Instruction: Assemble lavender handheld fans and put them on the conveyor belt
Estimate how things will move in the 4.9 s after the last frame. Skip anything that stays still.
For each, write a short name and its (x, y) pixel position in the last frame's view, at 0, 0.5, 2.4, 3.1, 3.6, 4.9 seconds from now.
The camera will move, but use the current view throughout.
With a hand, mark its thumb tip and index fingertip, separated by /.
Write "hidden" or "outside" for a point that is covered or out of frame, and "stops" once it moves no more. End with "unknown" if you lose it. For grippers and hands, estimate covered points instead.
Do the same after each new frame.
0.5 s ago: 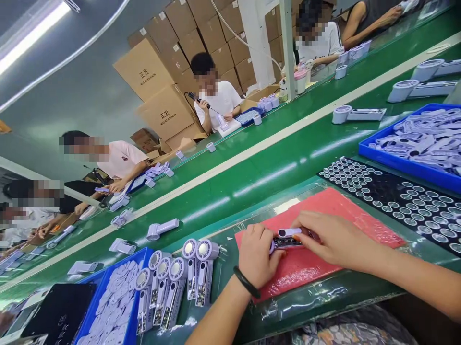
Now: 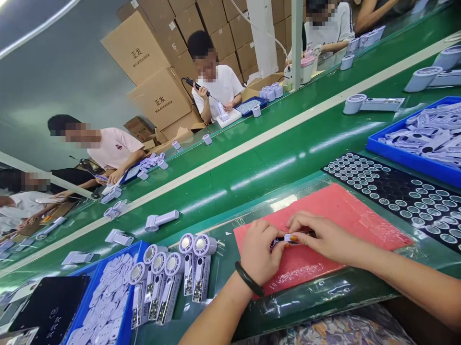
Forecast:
lavender handheld fan: (287, 241) (297, 249) (269, 149) stops
lavender handheld fan: (161, 220) (161, 220) (231, 217) (293, 253) (296, 266) hidden
lavender fan handle cover: (291, 237) (301, 247) hidden hidden hidden hidden
lavender fan handle cover: hidden hidden (351, 217) (298, 249) (299, 261) hidden
left hand: (285, 243)/(286, 240) (288, 261)/(296, 253) (230, 224)/(228, 212) (295, 256)/(294, 247) (298, 274)/(299, 260) unknown
right hand: (292, 234)/(295, 239) (299, 252)/(284, 242) (359, 219)/(353, 221) unknown

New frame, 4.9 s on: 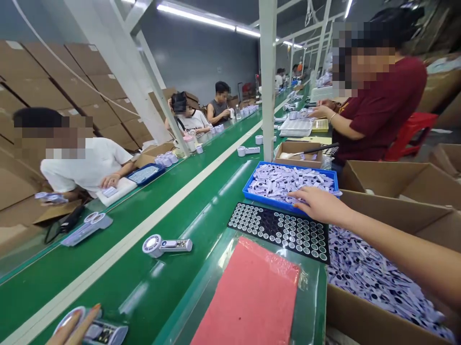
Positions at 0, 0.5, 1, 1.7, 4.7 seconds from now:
lavender handheld fan: hidden hidden hidden outside (203, 224)
lavender fan handle cover: hidden hidden (260, 271) outside hidden
right hand: (295, 202)/(289, 197) (293, 195)/(292, 196) (261, 276)/(251, 265) outside unknown

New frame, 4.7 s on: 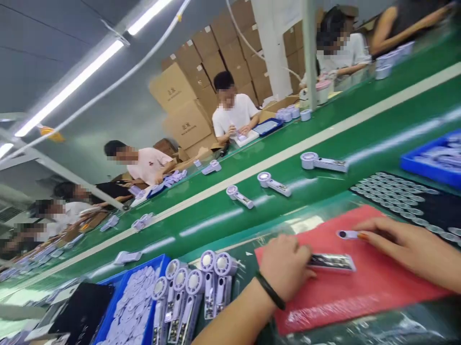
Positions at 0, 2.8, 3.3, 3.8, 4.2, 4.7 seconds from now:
lavender handheld fan: (321, 261) hidden hidden (341, 151) stops
lavender handheld fan: (128, 257) hidden (171, 229) (312, 251) (308, 246) (323, 266)
lavender fan handle cover: hidden hidden hidden (344, 232) (313, 249) (333, 266)

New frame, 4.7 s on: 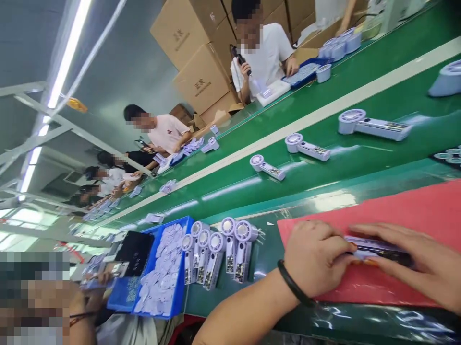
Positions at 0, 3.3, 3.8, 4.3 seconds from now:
lavender handheld fan: (364, 249) outside stops
lavender handheld fan: hidden (373, 237) (367, 230) (385, 239)
lavender fan handle cover: hidden (413, 210) (357, 230) (363, 244)
left hand: (360, 261)/(353, 250) (348, 241)/(338, 219) (347, 233)/(352, 226) (346, 252)/(364, 245)
right hand: (361, 254)/(350, 231) (436, 221)/(420, 215) (365, 230)/(362, 234) (369, 252)/(346, 236)

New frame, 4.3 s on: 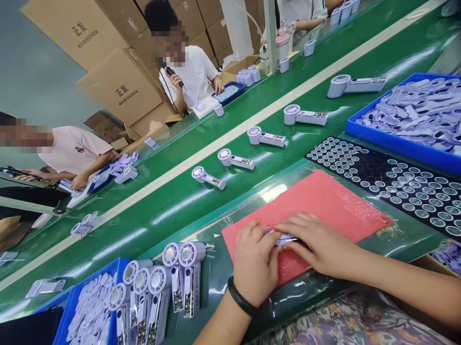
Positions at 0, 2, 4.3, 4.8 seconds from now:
lavender handheld fan: (279, 239) (367, 66) hidden hidden
lavender handheld fan: (45, 287) (45, 287) (3, 307) (102, 281)
left hand: (275, 248)/(284, 237) (266, 252)/(254, 223) (77, 264)/(68, 261) unknown

